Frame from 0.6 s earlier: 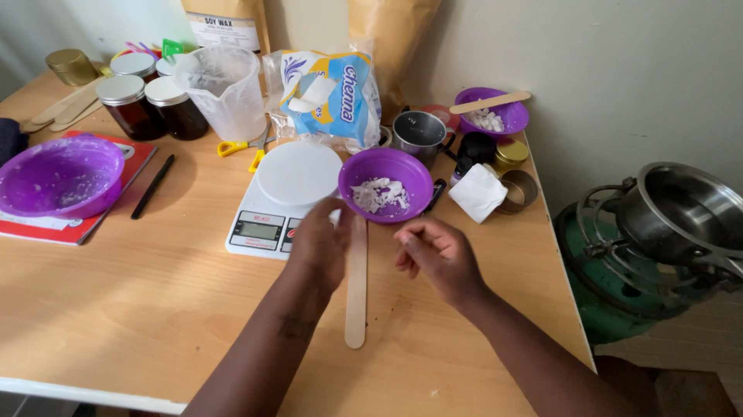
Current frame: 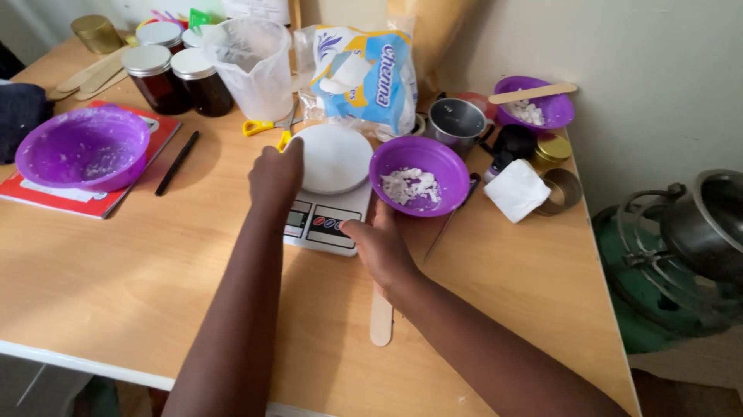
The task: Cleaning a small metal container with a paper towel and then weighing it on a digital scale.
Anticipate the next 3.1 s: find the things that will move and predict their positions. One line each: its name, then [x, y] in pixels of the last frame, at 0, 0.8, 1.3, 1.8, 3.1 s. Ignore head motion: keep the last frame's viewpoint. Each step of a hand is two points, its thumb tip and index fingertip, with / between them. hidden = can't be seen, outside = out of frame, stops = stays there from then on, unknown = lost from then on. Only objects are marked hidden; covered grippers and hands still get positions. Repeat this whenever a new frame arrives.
white digital kitchen scale: [325, 188] [326, 184] [318, 175] [374, 154] [547, 287]
left hand: [303, 143]/[283, 159] [295, 137]/[290, 151] [291, 106]/[275, 127] [325, 67]/[322, 82] [503, 237]/[494, 251]
right hand: [331, 217]/[370, 177] [330, 202]/[373, 168] [322, 197]/[350, 173] [393, 191]/[403, 134] [598, 319]/[591, 284]

